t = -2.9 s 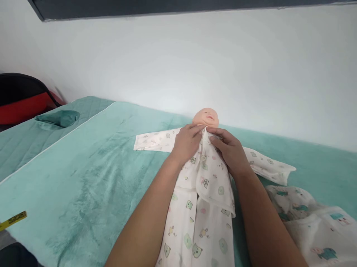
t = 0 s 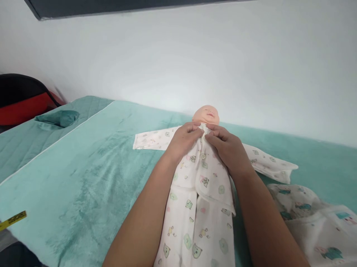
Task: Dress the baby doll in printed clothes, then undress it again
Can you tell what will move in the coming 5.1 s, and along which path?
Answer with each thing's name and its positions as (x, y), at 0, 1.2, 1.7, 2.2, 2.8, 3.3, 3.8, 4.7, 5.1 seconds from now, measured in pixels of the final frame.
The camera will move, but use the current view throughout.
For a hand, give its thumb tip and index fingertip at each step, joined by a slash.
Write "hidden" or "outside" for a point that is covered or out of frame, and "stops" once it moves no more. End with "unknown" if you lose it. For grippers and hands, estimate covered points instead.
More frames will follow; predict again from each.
left hand: (202, 131)/(199, 139) (203, 136)/(205, 142) (204, 135)/(205, 139) (204, 136)/(204, 138) (206, 134)/(205, 139) (207, 132)/(202, 140) (205, 145)/(202, 154) (197, 154)/(200, 158) (199, 151)/(202, 160)
right hand: (207, 137)/(208, 144) (208, 137)/(207, 141) (211, 137)/(208, 139) (212, 134)/(206, 138) (208, 134)/(207, 144) (211, 136)/(213, 142) (209, 144)/(222, 161) (200, 156)/(211, 166) (202, 156)/(211, 165)

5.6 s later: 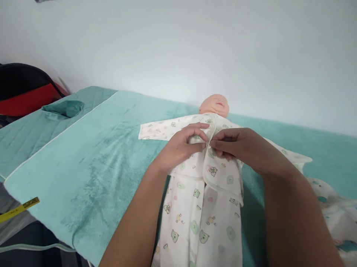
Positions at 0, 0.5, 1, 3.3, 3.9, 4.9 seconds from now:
white printed baby shirt: (210, 157) (210, 158) (210, 159) (250, 154) (252, 161) (250, 157)
left hand: (206, 145)/(209, 145) (211, 151)/(210, 146) (213, 151)/(210, 145) (147, 127)/(143, 127) (156, 126)/(147, 119) (165, 126)/(170, 114)
right hand: (211, 144)/(218, 154) (211, 145)/(217, 156) (205, 144)/(218, 156) (263, 146)/(267, 152) unknown

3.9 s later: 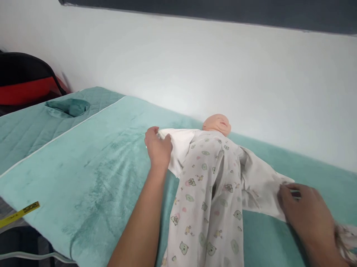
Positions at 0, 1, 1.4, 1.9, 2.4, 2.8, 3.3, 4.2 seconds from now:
white printed baby shirt: (254, 180) (249, 175) (249, 175) (186, 148) (179, 156) (178, 159) (186, 155) (254, 179)
baby doll: (216, 126) (216, 126) (216, 126) (216, 126) (217, 126) (217, 127) (240, 124) (219, 132)
left hand: (166, 138)/(158, 129) (176, 138)/(181, 128) (188, 142)/(192, 133) (181, 134)/(183, 130) (181, 134)/(182, 129) (178, 133)/(182, 130) (175, 138)/(181, 129) (173, 140)/(179, 134)

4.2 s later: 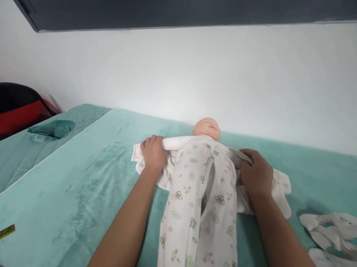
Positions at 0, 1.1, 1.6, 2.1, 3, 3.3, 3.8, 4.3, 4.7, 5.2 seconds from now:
white printed baby shirt: (241, 182) (250, 188) (244, 186) (246, 195) stops
white printed baby pants: (199, 206) (199, 206) (199, 206) (199, 206) (191, 227) (189, 259) outside outside outside outside
baby doll: (206, 133) (199, 134) (183, 127) (190, 135) (197, 143) stops
left hand: (159, 149)/(165, 142) (233, 164)/(233, 159) (216, 143)/(224, 140) (220, 152)/(219, 148) (193, 153)/(183, 165) (188, 156)/(176, 170) (174, 193)/(170, 191) (177, 228)/(169, 200) (168, 221)/(167, 211) (165, 251)/(156, 257)
right hand: (247, 163)/(240, 152) (248, 159)/(243, 151) (259, 162)/(259, 154) (265, 156)/(263, 150) (209, 163)/(217, 169) (208, 165)/(227, 175) (216, 209)/(226, 215) (207, 236)/(219, 233) (217, 240)/(229, 254) outside

